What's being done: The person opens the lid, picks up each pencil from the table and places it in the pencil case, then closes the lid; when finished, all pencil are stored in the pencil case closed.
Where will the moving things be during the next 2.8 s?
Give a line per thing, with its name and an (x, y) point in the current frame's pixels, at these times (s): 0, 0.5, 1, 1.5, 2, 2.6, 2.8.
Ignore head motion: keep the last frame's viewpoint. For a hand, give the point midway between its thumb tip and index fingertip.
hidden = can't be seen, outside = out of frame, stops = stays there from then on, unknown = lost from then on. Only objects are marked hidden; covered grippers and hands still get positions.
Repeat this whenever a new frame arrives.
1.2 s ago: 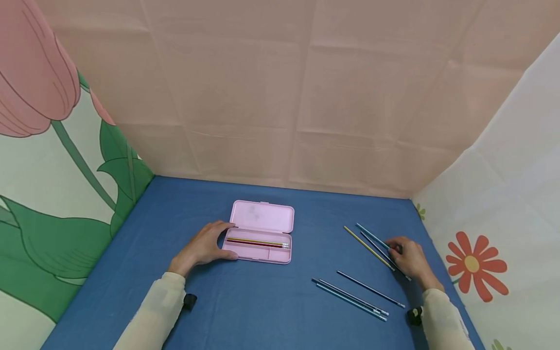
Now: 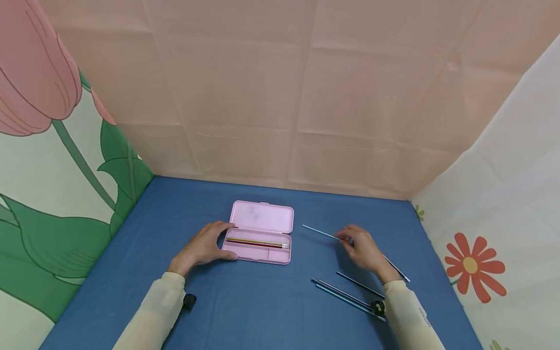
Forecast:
light blue pencil: (329, 235) (305, 235) (285, 236) (267, 236) (260, 237) stops
right hand: (334, 240) (310, 239) (289, 238) (273, 237) (262, 237) stops

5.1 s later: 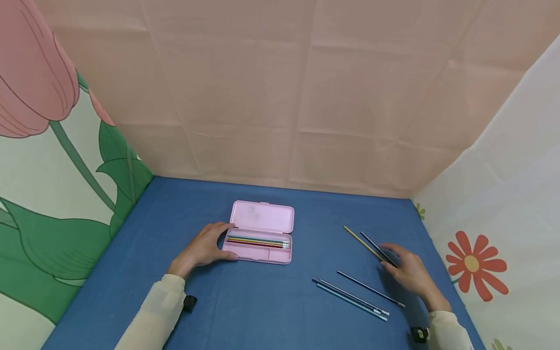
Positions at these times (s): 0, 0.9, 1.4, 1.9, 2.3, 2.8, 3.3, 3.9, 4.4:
dark blue pencil: (384, 255) (384, 255) (385, 256) (383, 249) (357, 245) (326, 243) (301, 241) (278, 237) (264, 236)
right hand: (377, 255) (388, 263) (392, 266) (391, 261) (366, 254) (335, 249) (310, 246) (286, 240) (273, 236)

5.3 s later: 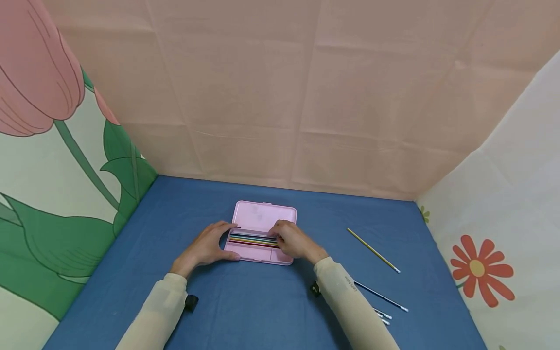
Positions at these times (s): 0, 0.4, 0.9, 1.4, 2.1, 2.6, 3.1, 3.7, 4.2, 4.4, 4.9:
yellow pencil: (374, 250) (374, 250) (374, 250) (374, 250) (374, 250) (374, 250) (373, 252) (369, 252) (359, 245) (348, 242) (318, 237)
right hand: (268, 238) (269, 239) (286, 237) (323, 241) (363, 249) (372, 253) (372, 257) (373, 257) (363, 251) (352, 247) (321, 241)

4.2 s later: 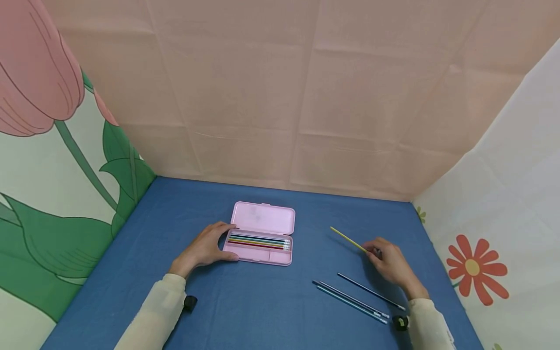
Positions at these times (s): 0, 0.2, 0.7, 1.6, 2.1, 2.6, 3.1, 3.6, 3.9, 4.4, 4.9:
yellow pencil: (357, 245) (347, 242) (317, 237) (269, 239) (261, 241) stops
right hand: (361, 251) (351, 247) (319, 241) (281, 242) (269, 244) (263, 243) (261, 243) (262, 245) (265, 240) (297, 244) (329, 256)

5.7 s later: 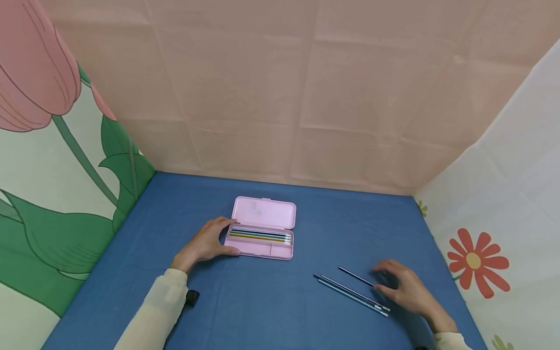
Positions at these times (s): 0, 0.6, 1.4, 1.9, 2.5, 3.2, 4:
dark blue pencil: (371, 284) (374, 285) (365, 271) (349, 258) (319, 245) (274, 236) (263, 233)
right hand: (367, 280) (372, 288) (365, 273) (348, 259) (319, 245) (284, 238) (263, 237)

